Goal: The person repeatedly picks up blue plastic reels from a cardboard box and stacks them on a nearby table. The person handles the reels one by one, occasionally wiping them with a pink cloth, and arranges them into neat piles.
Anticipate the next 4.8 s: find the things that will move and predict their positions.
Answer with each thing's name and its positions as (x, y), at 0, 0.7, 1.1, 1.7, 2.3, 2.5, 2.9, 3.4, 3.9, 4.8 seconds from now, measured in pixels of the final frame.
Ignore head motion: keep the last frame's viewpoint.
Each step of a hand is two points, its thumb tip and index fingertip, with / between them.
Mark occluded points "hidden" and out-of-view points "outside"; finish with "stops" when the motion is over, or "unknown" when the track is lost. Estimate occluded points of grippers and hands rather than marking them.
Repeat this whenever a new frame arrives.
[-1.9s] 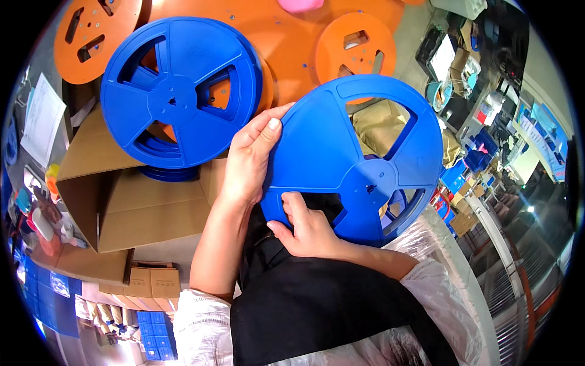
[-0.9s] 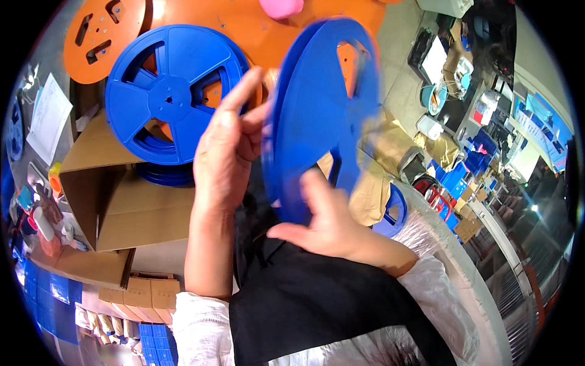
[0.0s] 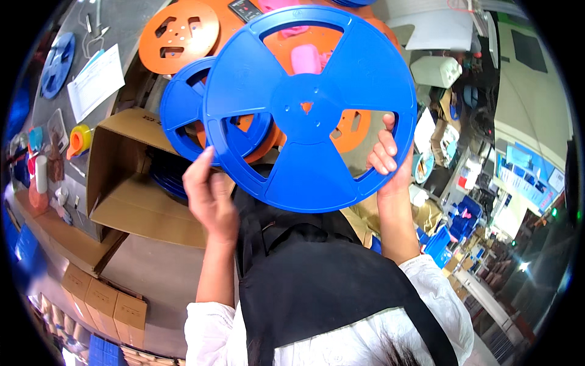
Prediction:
blue plastic reel: (308, 108) (227, 121) (197, 149) (173, 190) hidden hidden hidden hidden hidden hidden
small stack of blue reels: (206, 110) (206, 110) (206, 110) (206, 110) (224, 110) (222, 113) (259, 116) (338, 231) (307, 243) (384, 282)
blue plastic reel: hidden hidden hidden hidden hidden hidden (226, 111) (236, 125) (288, 249) hidden
left hand: (216, 172)/(205, 149) (191, 148)/(240, 119) (171, 185)/(202, 155) (178, 220)/(188, 220) (205, 210)/(205, 206) (213, 198)/(212, 190) (218, 148)/(211, 155) (223, 160)/(213, 156) (293, 239)/(291, 231) (327, 242)/(328, 236)
right hand: (414, 127)/(385, 114) (368, 127)/(347, 112) (346, 127)/(327, 116) (255, 161)/(252, 141) (262, 145)/(257, 138) (252, 167)/(252, 154) (276, 162)/(283, 160) (327, 247)/(330, 244) (286, 276)/(299, 257) (376, 296)/(376, 293)

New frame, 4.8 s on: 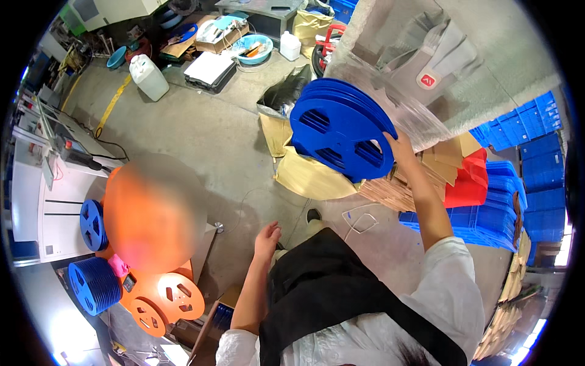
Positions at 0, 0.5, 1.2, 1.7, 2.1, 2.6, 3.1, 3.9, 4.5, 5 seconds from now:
small stack of blue reels: (342, 131) (338, 142) (332, 154) (331, 154) (332, 145) stops
thick stack of blue reels: (85, 287) (85, 287) (85, 287) (85, 287) (85, 287) (85, 287) (85, 285) (91, 276) (119, 308) (149, 307)
left hand: (276, 230)/(275, 223) (282, 235)/(280, 232) (283, 243)/(278, 239) (274, 268)/(268, 263) (235, 294)/(229, 291) (279, 333)/(281, 331) (261, 322)/(264, 319) (259, 323)/(262, 318) (251, 323)/(251, 321) (252, 329)/(251, 326)
right hand: (379, 135)/(379, 130) (362, 136)/(363, 136) (348, 151)/(351, 141) (351, 142)/(359, 128) (267, 186)/(263, 171) (167, 260)/(165, 254) (107, 310)/(101, 297) (120, 293)/(115, 287) (119, 308)/(119, 304) (120, 291)/(128, 293)

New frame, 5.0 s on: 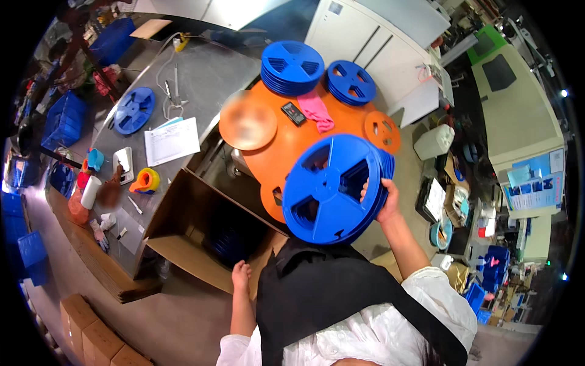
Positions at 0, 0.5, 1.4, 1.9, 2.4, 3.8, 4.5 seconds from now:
thick stack of blue reels: (336, 188) (344, 171) (380, 239) (408, 302) outside (421, 355) (413, 273)
chipped blue plastic reel: (327, 187) (340, 168) (306, 210) (373, 243) (407, 297) (396, 311) hidden
left hand: (247, 264)/(245, 259) (267, 232)/(257, 214) (274, 258)/(276, 252) (339, 275)/(339, 268) (394, 295)/(394, 293) (397, 300)/(390, 300) (313, 250)/(312, 245)
right hand: (383, 178)/(371, 180) (410, 173)/(398, 178) (415, 236)/(404, 237) (421, 317)/(414, 313) outside outside (445, 308)/(437, 303)

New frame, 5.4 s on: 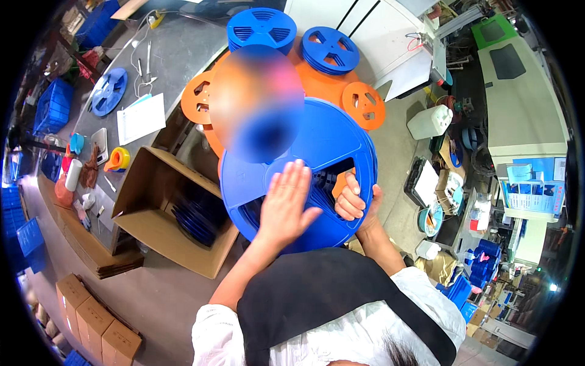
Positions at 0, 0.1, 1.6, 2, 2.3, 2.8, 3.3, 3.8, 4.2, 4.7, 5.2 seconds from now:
thick stack of blue reels: (298, 174) (304, 169) (312, 193) (309, 186) (309, 191) (348, 198) (368, 210) (372, 185) (369, 168) (366, 174) (377, 189)
blue plastic reel: (291, 174) (294, 171) (201, 197) (194, 202) (217, 192) (310, 191) (366, 207) (370, 180) (364, 161) (362, 168) (371, 182)
folded pink cloth: (304, 118) (304, 118) (304, 118) (304, 118) (304, 118) (304, 118) (303, 118) (341, 140) (336, 173) (359, 202) (338, 212)
left hand: (306, 203)/(294, 164) (254, 190)/(238, 171) (186, 211)/(215, 187) (180, 219)/(211, 192) (198, 208)/(234, 186) (263, 200)/(275, 199) (306, 139)/(310, 125) (329, 156)/(331, 143) (323, 204)/(325, 189) (337, 229)/(339, 211) (318, 237)/(325, 224)
right hand: (381, 183)/(360, 190) (378, 167)/(358, 175) (372, 196)/(358, 184) (385, 208)/(367, 194) (334, 193)/(312, 177) (375, 210)/(364, 197) (409, 234)/(403, 224) (408, 207)/(404, 198) (411, 187)/(403, 178) (413, 194)/(406, 182) (419, 209)/(412, 195)

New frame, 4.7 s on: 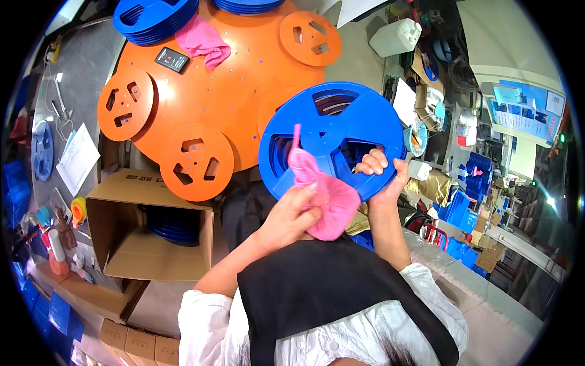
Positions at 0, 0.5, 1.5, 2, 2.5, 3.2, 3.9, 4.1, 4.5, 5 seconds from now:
thick stack of blue reels: (332, 145) (350, 161) (323, 180) (287, 194) (280, 205) (270, 204) (250, 220) (242, 226) (277, 222) (297, 209)
blue plastic reel: (324, 137) (341, 154) (288, 179) (236, 195) (157, 195) (147, 250) (128, 236) (172, 211) (211, 233) (159, 240)
blue plastic reel: hidden hidden hidden hidden (266, 202) (267, 203) (237, 213) (231, 219) (256, 221) (173, 218)
folded pink cloth: (327, 201) (306, 208) (197, 45) stops
left hand: (309, 224)/(306, 206) (292, 232)/(294, 219) (183, 192)/(191, 175) (143, 242)/(157, 221) (116, 258)/(122, 243) (130, 254)/(123, 246) (184, 262)/(137, 249) (218, 262)/(200, 255) (221, 274)/(212, 265) (135, 267)/(115, 243)
right hand: (400, 163)/(389, 147) (409, 180)/(398, 162) (393, 190)/(375, 178) (365, 187)/(338, 179) (346, 209)/(325, 197) (407, 259)/(386, 248) (375, 242)/(352, 233) (364, 231)/(338, 228) (336, 194)/(295, 175) (339, 197)/(317, 181)

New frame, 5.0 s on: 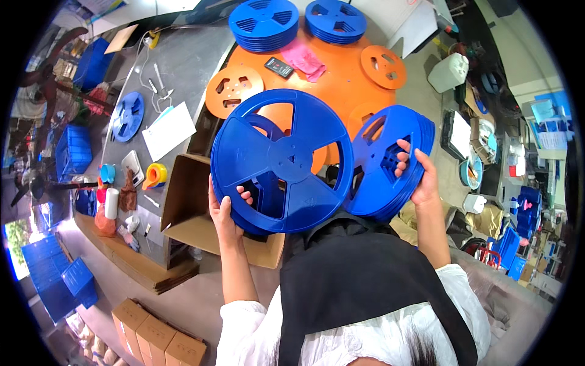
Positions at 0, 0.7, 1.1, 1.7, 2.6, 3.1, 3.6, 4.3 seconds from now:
thick stack of blue reels: (388, 163) (376, 161) (348, 162) (324, 161) (333, 141) (328, 150) (346, 160) (381, 163)
blue plastic reel: (265, 178) (252, 188) (227, 225) (220, 243) hidden hidden hidden hidden
blue plastic reel: (286, 160) (267, 174) (234, 201) (221, 240) hidden hidden hidden hidden
blue plastic reel: (377, 159) (369, 156) (336, 158) (312, 159) (328, 143) (310, 154) (296, 152) (274, 171)
left hand: (232, 195)/(216, 174) (214, 222)/(201, 205) (201, 252)/(188, 238) (222, 246)/(209, 243) (251, 186)/(238, 172) (326, 168)/(300, 146) (313, 177)/(272, 158) (258, 190)/(287, 163)
right hand: (419, 149)/(402, 141) (405, 144)/(388, 138) (378, 137)/(360, 135) (350, 139)/(336, 136) (430, 157)/(408, 153) (358, 182)/(336, 167) (378, 181)/(359, 168) (412, 156)/(401, 151)

